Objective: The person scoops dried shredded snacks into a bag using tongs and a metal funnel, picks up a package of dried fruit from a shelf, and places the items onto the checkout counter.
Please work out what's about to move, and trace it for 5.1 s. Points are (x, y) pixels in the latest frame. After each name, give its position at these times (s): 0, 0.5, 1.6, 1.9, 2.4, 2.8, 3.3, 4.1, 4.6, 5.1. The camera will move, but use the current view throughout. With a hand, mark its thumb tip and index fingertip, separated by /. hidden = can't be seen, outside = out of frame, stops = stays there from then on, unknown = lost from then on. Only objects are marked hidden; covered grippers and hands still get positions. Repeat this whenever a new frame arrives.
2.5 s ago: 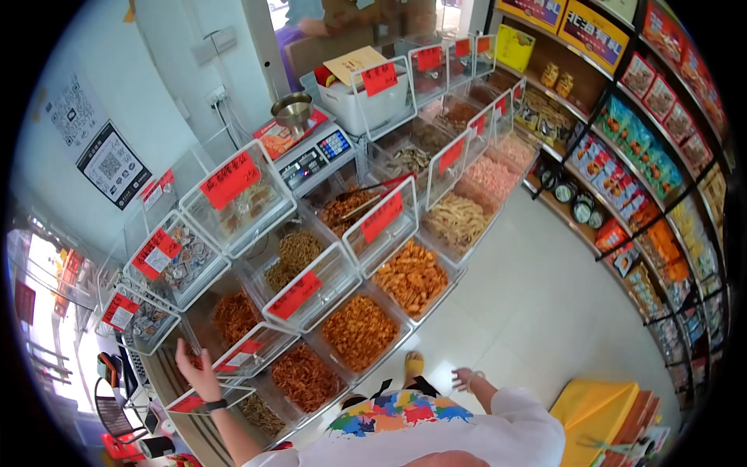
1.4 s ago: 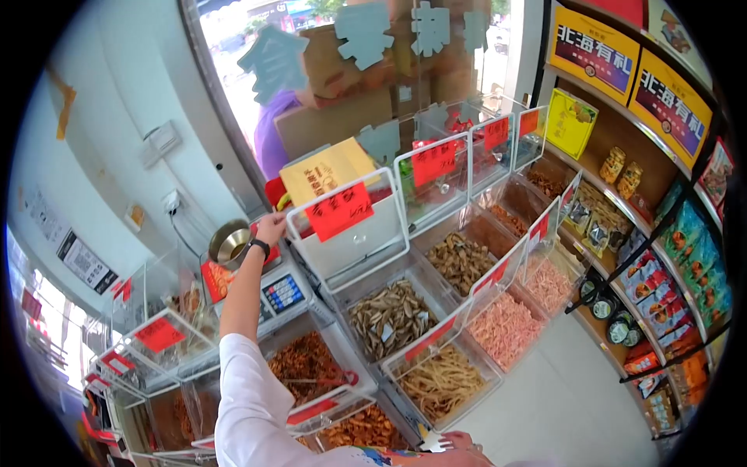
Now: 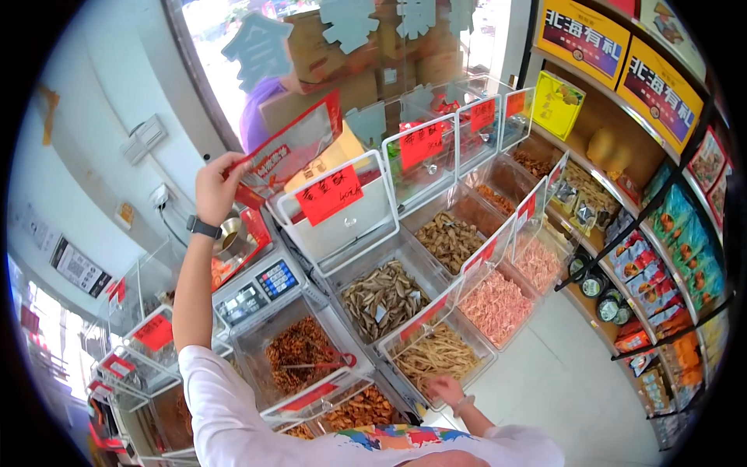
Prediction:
red and clear plastic snack bag: (292, 145) (295, 375) outside outside outside outside outside outside outside (245, 453)
metal tongs with red handle: (317, 364) (317, 364) (317, 364) (317, 364) (317, 364) (317, 364) (298, 352) (266, 433) (263, 446) (267, 447)
left hand: (246, 166)/(245, 163) (228, 408)/(233, 391) outside outside outside outside outside outside outside (219, 460)/(212, 453)
right hand: (430, 387)/(428, 383) (335, 398)/(331, 365) outside outside outside (282, 435)/(289, 430) (313, 364)/(321, 344) (295, 447)/(287, 433) (273, 456)/(268, 445) (287, 461)/(287, 457)

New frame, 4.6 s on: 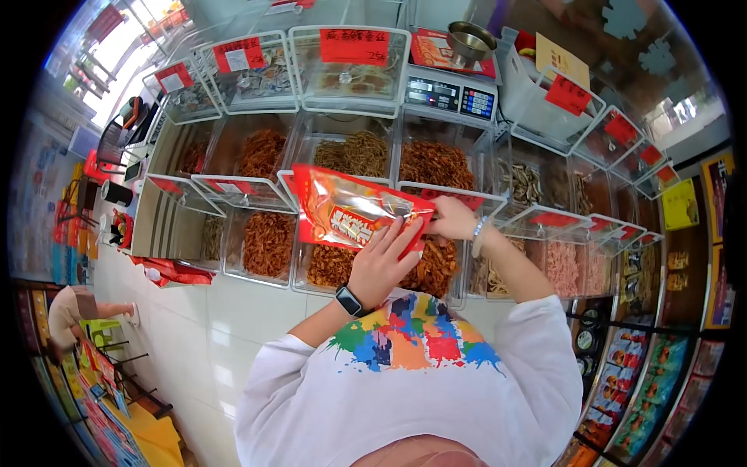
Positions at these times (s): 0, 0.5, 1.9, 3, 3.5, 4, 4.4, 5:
red and clear plastic snack bag: (360, 215) (381, 205) (386, 207) (349, 210) (333, 203) (319, 211) (316, 218) (317, 219)
metal tongs with red handle: (403, 210) (413, 213) (416, 219) (393, 230) (399, 206) (511, 35) (499, 31) (511, 28)
left hand: (409, 265)/(417, 245) (318, 200)/(312, 189) (311, 198)/(307, 200) (373, 241)/(385, 222) (352, 223)/(349, 204) (318, 222)/(299, 205) (305, 223)/(289, 206) (307, 220)/(283, 209)
right hand: (422, 224)/(420, 211) (439, 236)/(436, 234) (447, 234)/(446, 222) (406, 235)/(411, 230) (421, 209)/(422, 199) (501, 52)/(504, 63) (492, 47)/(497, 55) (502, 45)/(509, 49)

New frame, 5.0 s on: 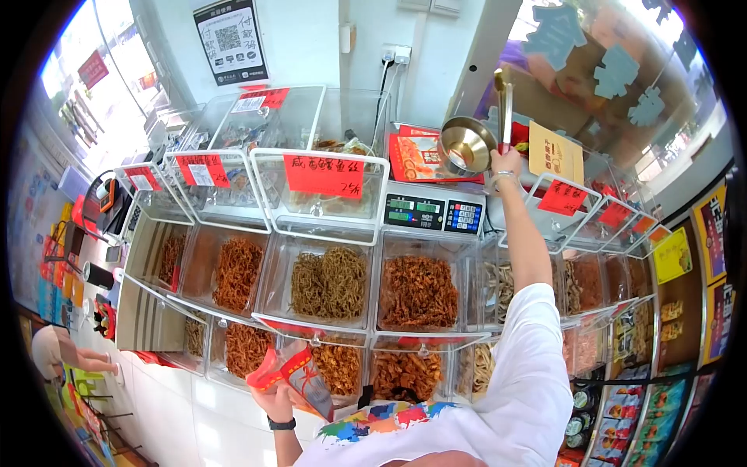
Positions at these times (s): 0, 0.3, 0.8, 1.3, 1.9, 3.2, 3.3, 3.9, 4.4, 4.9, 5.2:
red and clear plastic snack bag: (294, 377) (311, 372) (353, 414) (330, 449) (221, 425) hidden hidden (154, 346) hidden hidden hidden
metal tongs with red handle: (504, 126) (521, 162) (454, 305) (369, 351) (232, 329) (237, 273) (236, 270) (168, 265) (141, 313) (120, 319) (101, 315)
wide stainless steel funnel: (466, 147) (465, 195) (405, 351) (366, 407) (235, 391) (191, 330) (188, 329) (164, 307) (167, 325) (179, 318) (183, 310)
left hand: (284, 380)/(260, 366) (316, 381)/(287, 347) (373, 419)/(344, 392) (350, 447)/(322, 417) (235, 423)/(226, 395) (190, 352)/(181, 330) (185, 349)/(179, 332) (163, 334)/(152, 306) (163, 346)/(150, 314) (175, 350)/(168, 322) (180, 342)/(167, 315)
right hand: (493, 150)/(501, 152) (503, 200)/(504, 196) (444, 348)/(444, 341) (397, 391)/(396, 383) (248, 370)/(253, 364) (237, 280)/(255, 267) (237, 277)/(255, 263) (165, 280)/(186, 272) (146, 324)/(147, 306) (124, 321)/(120, 312) (103, 309)/(102, 305)

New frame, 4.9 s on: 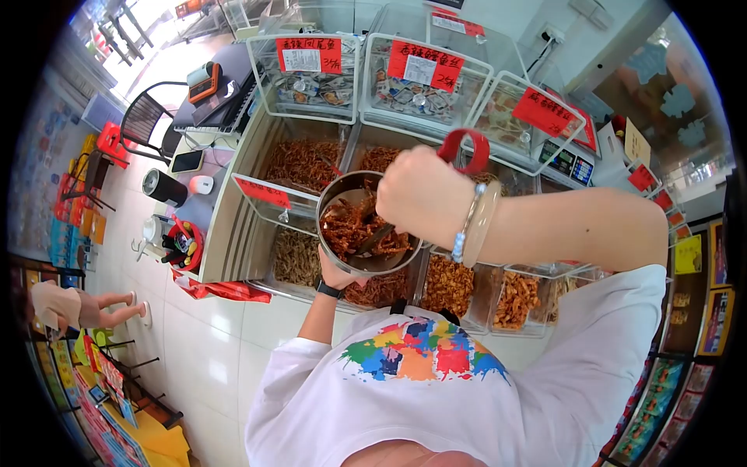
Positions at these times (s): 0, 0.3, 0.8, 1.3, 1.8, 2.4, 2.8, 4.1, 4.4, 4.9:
metal tongs with red handle: (403, 210) (399, 200) (368, 167) (402, 176) (510, 135) (514, 140) (473, 185) (485, 153) (430, 177) (422, 170)
wide stainless steel funnel: (368, 224) (364, 217) (345, 215) (358, 207) (363, 202) (371, 220) (375, 227) hidden hidden hidden
left hand: (371, 265)/(349, 230) (364, 257)/(341, 223) (367, 244)/(352, 220) (375, 246)/(339, 206) (374, 244)/(347, 208) (372, 262)/(339, 220) (376, 268)/(345, 222) unknown
right hand: (411, 213)/(419, 198) (421, 187)/(426, 181) (380, 188)/(378, 188) (401, 205)/(401, 189) (550, 156)/(548, 97) (553, 134)/(554, 119) (518, 177)/(509, 150) (502, 170)/(514, 147) (430, 185)/(454, 172) (424, 181)/(443, 172)

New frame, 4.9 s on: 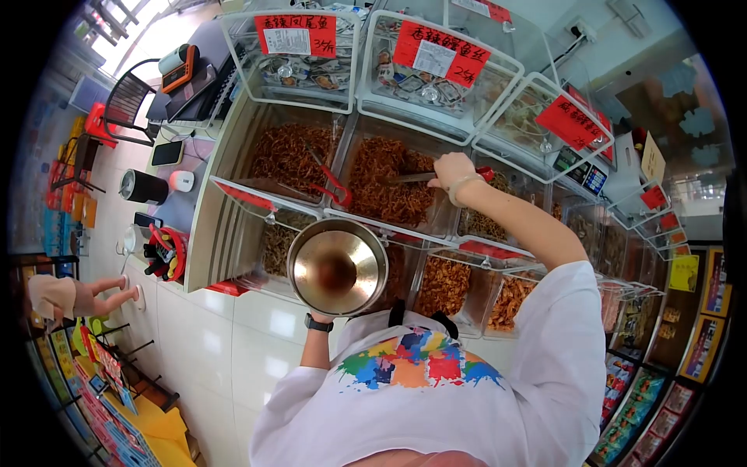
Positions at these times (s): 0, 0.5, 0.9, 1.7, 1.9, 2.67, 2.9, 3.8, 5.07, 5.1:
metal tongs with red handle: (427, 176) (427, 196) (438, 190) (496, 190) (507, 210) (445, 316) (451, 330) (525, 242) (454, 188) (459, 189)
wide stainless steel funnel: hidden hidden hidden (344, 246) (349, 235) (373, 273) (381, 284) hidden hidden hidden
right hand: (428, 190)/(451, 180) (424, 205)/(452, 185) (435, 197)/(459, 194) (517, 212)/(540, 213) (538, 235)/(567, 230) (455, 319)/(460, 312) (470, 328)/(479, 326) (549, 273)/(584, 241) (464, 203)/(488, 199) (469, 204)/(494, 202)

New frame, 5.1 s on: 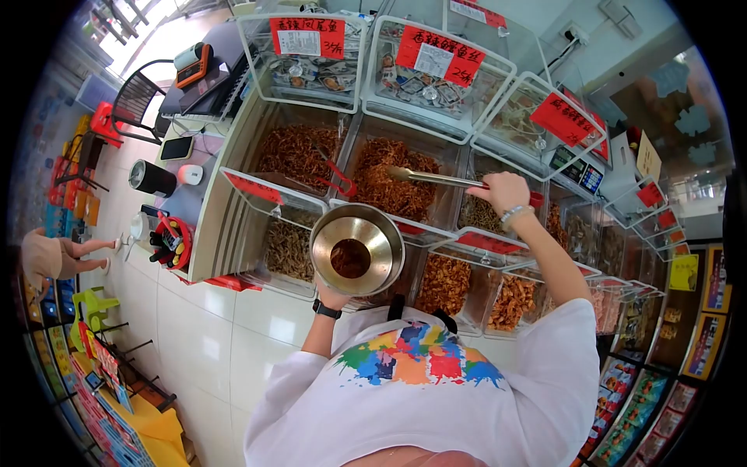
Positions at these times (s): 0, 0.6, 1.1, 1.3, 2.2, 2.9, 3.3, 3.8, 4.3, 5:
red and clear plastic snack bag: hidden hidden hidden hidden hidden (557, 338) (650, 211) (624, 139) (610, 129) (616, 134)
metal tongs with red handle: (458, 181) (487, 266) (521, 308) (598, 348) (601, 334) (660, 313) (634, 301) (622, 327) (617, 316) (620, 319)
wide stainless steel funnel: hidden (376, 250) (449, 299) (492, 317) (559, 329) (577, 284) (670, 165) (643, 101) (630, 89) (634, 94)
right hand: (467, 195)/(491, 193) (502, 279)/(534, 264) (516, 323)/(520, 314) (618, 346)/(628, 343) (598, 337)/(601, 335) (666, 335)/(678, 329) (626, 332)/(632, 328) (616, 338)/(611, 331) (612, 326)/(606, 321) (618, 332)/(614, 322)

